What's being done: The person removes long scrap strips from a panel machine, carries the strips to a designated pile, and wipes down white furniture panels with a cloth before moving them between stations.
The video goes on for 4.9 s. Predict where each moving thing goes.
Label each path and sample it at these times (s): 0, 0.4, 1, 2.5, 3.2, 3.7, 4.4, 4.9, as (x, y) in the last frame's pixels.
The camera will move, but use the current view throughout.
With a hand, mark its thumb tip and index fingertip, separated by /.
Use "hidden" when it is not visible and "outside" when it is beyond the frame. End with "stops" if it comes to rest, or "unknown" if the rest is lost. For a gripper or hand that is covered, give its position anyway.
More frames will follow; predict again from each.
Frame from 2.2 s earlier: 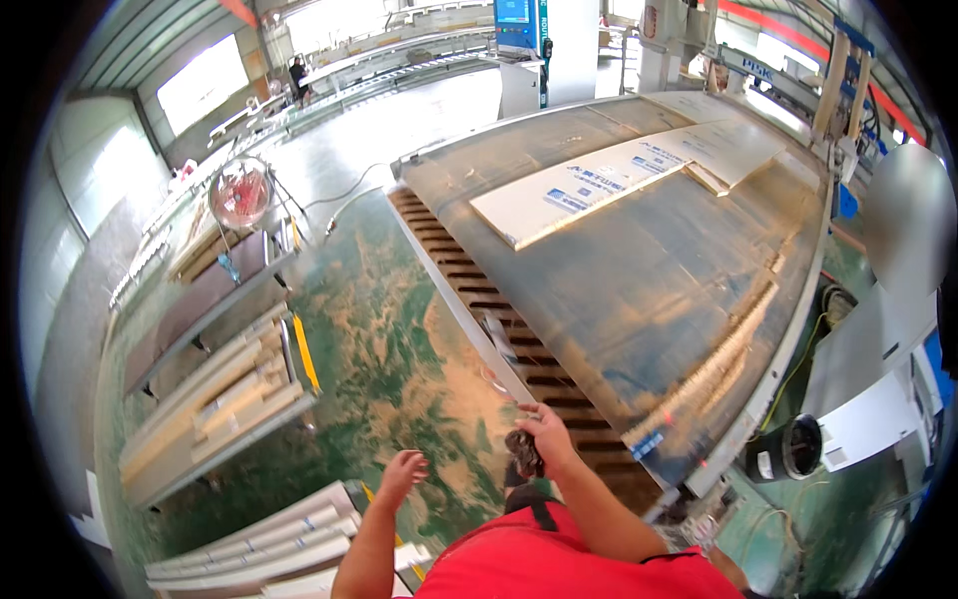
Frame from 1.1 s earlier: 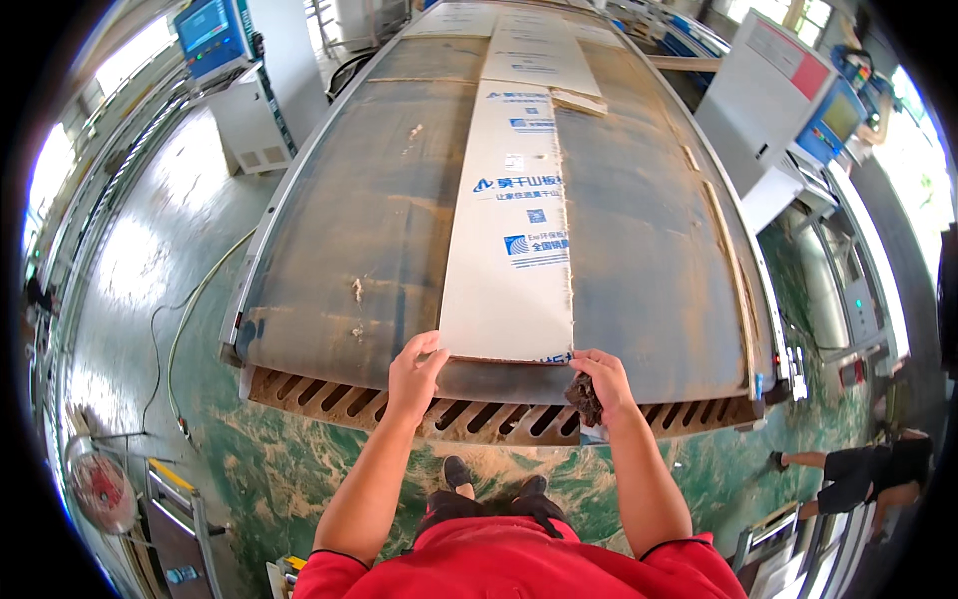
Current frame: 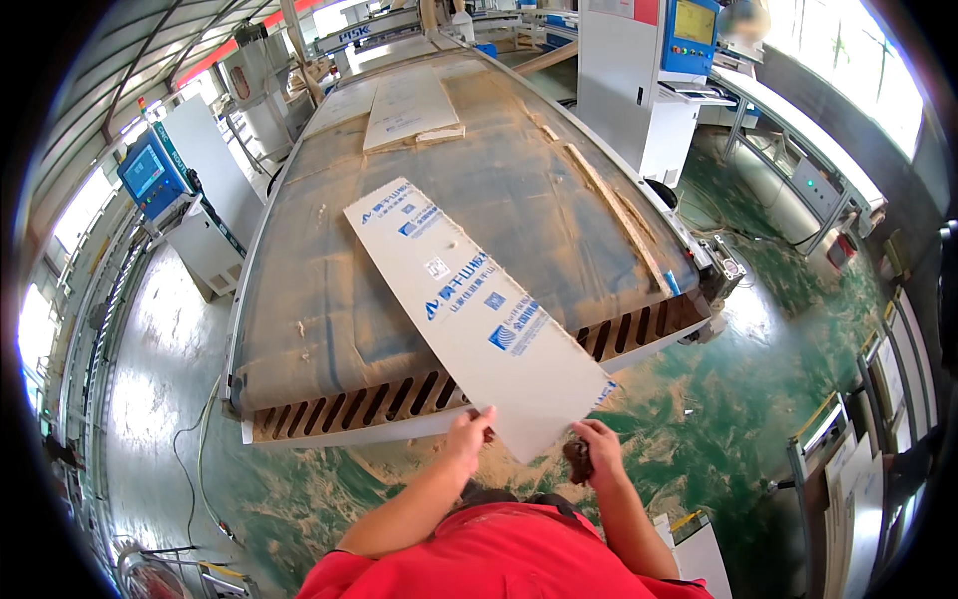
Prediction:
long white panel with blue print: (451, 280) (500, 295) (510, 302) (476, 286) (483, 294) (481, 302) stops
dark crumpled cloth: (578, 458) (678, 450) (606, 447) (642, 341) (669, 358) (700, 382) (674, 374) (680, 384)
left hand: (494, 408)/(498, 412) (540, 413)/(554, 431) (598, 441)/(598, 431) (388, 302)/(391, 261) (385, 301)/(390, 262) (379, 300)/(386, 261) stops
right hand: (581, 422)/(578, 423) (696, 416)/(688, 414) (621, 435)/(626, 406) (638, 341)/(645, 345) (668, 362)/(667, 364) (698, 381)/(698, 384) (685, 380)/(685, 373) (676, 373)/(685, 369)

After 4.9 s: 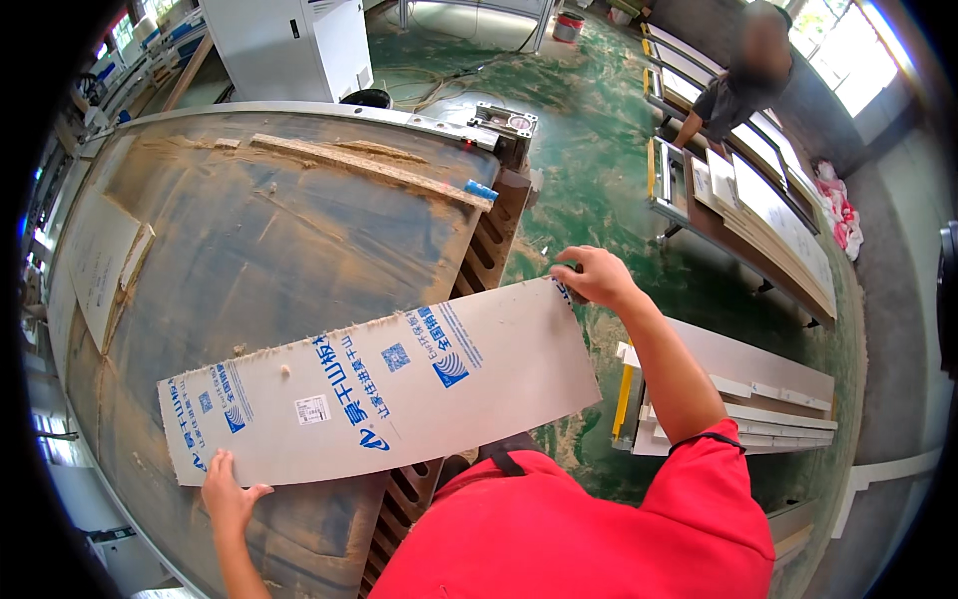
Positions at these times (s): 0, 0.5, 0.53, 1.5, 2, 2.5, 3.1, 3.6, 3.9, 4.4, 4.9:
long white panel with blue print: (332, 401) (333, 403) (333, 402) (334, 402) (340, 401) (337, 400) (317, 410) (302, 407) (329, 407) (327, 403) (334, 400)
dark crumpled cloth: (573, 279) (561, 267) (557, 271) (556, 273) (514, 276) (491, 281) (250, 347) (178, 368) (120, 355) (162, 373) (164, 392)
left hand: (267, 495)/(225, 457) (265, 495)/(224, 456) (266, 495)/(224, 456) (266, 494)/(226, 456) (270, 493)/(228, 455) (271, 493)/(229, 455) (276, 490)/(234, 456) (287, 481)/(245, 451) (287, 473)/(246, 448) (263, 460)/(249, 447) (265, 462)/(250, 447)
right hand: (562, 274)/(563, 260) (544, 274)/(553, 257) (542, 284)/(549, 261) (564, 283)/(560, 265) (514, 284)/(512, 277) (495, 289)/(495, 283) (264, 352)/(262, 346) (183, 369)/(183, 364) (125, 360)/(130, 357) (167, 372)/(162, 364) (165, 388)/(161, 385)

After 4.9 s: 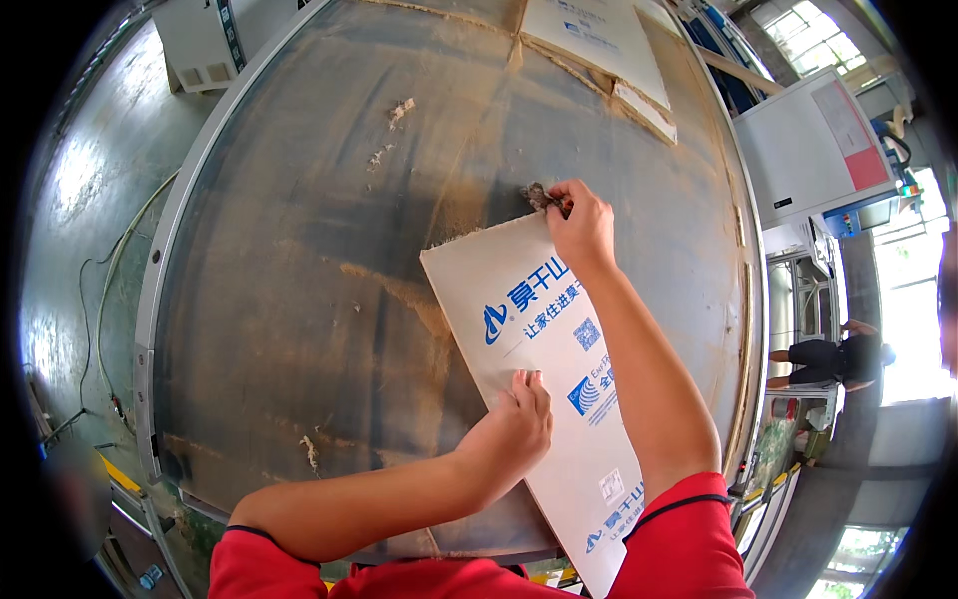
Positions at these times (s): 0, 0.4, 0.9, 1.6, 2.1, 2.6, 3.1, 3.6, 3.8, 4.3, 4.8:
long white panel with blue print: (614, 490) (601, 497) (604, 488) (606, 478) (606, 478) (606, 478) (603, 472) (606, 478) (611, 482) (602, 482) (603, 484)
dark crumpled cloth: (546, 199) (425, 238) (471, 215) (607, 356) (630, 505) (621, 535) (576, 524) (659, 582) (662, 562) (691, 561) (685, 556)
left hand: (524, 425)/(532, 395) (516, 417)/(528, 391) (523, 420)/(527, 394) (460, 287)/(447, 272) (402, 206)/(392, 208) (402, 209)/(383, 210) (548, 411)/(544, 364) (572, 444)/(564, 396) (575, 462)/(583, 415) (556, 449)/(571, 400) (557, 454)/(568, 407)
right hand: (557, 207)/(556, 195) (442, 246)/(441, 231) (469, 227)/(474, 209) (614, 362)/(620, 354) (634, 510)/(639, 506) (621, 538)/(630, 538) (568, 544)/(582, 538) (651, 591)/(659, 588) (654, 576)/(657, 571) (684, 570)/(689, 565) (679, 563)/(689, 558)

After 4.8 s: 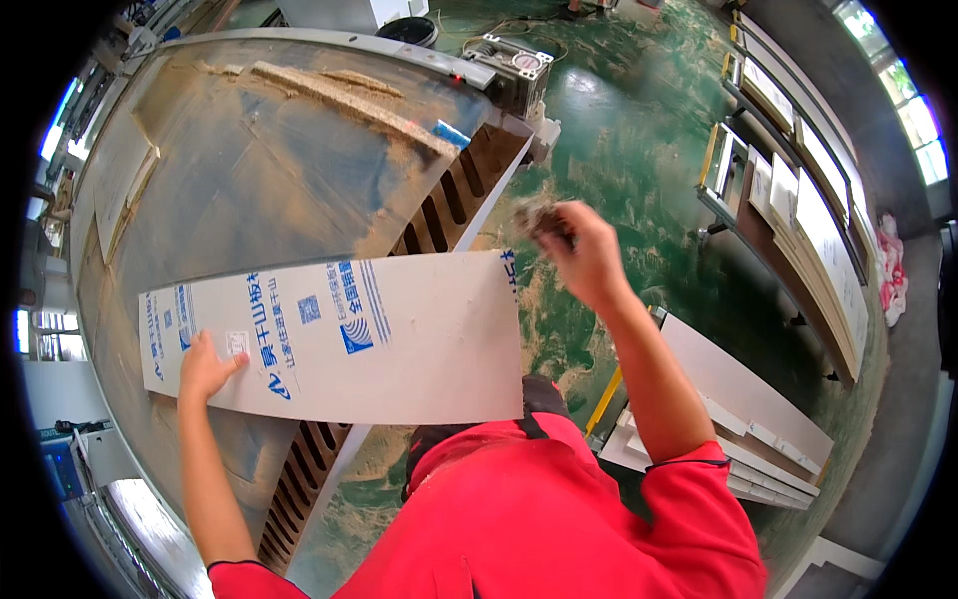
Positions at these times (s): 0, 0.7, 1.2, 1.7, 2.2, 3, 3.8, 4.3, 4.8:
dark crumpled cloth: (540, 223) (524, 389) (532, 376) (530, 382) (517, 374) (540, 391) (537, 271) (551, 251) (520, 262)
left hand: (242, 363)/(209, 343) (239, 357)/(208, 335) (242, 346)/(208, 330) (246, 338)/(211, 321) (249, 339)/(211, 321) (245, 351)/(210, 329) (243, 358)/(208, 331) stops
right hand: (553, 237)/(549, 218) (544, 402)/(529, 382) (544, 388)/(534, 371) (545, 392)/(542, 381) (536, 387)/(533, 373) (520, 375)/(535, 373) (508, 261)/(508, 255) (529, 239)/(532, 235) (518, 249)/(511, 246)

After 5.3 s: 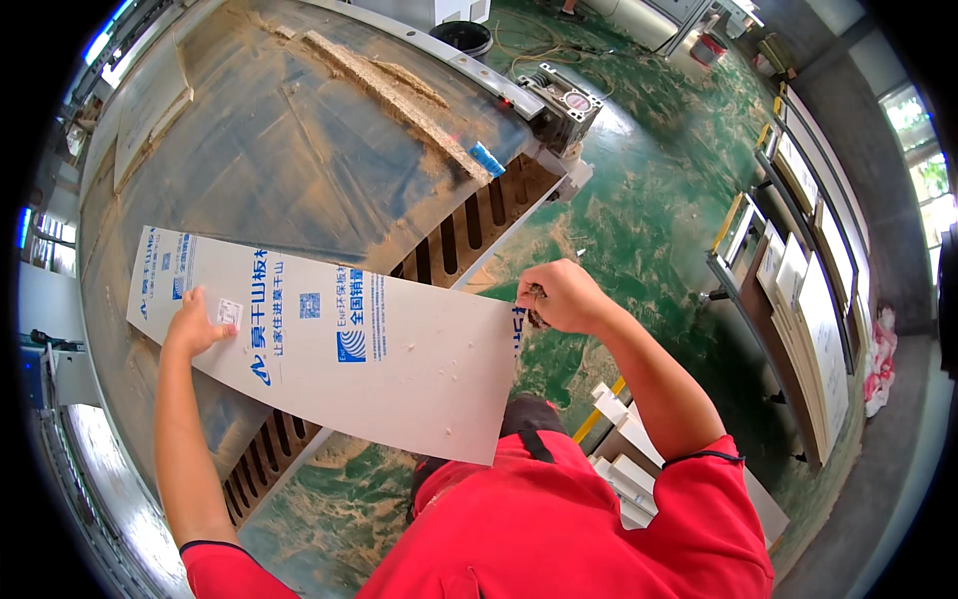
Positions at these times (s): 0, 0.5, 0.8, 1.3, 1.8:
long white panel with blue print: (254, 314) (256, 314) (254, 313) (265, 314) (260, 396)
dark crumpled cloth: (536, 307) (551, 304) (562, 381) (544, 433) (587, 523)
left hand: (230, 333)/(200, 293) (236, 333)/(208, 298) (241, 335)/(207, 328) (282, 416)/(317, 396) (202, 414)/(228, 367)
right hand: (525, 300)/(527, 296) (547, 291)/(552, 283) (546, 345)/(538, 346) (526, 406)/(522, 397) (566, 501)/(563, 473)

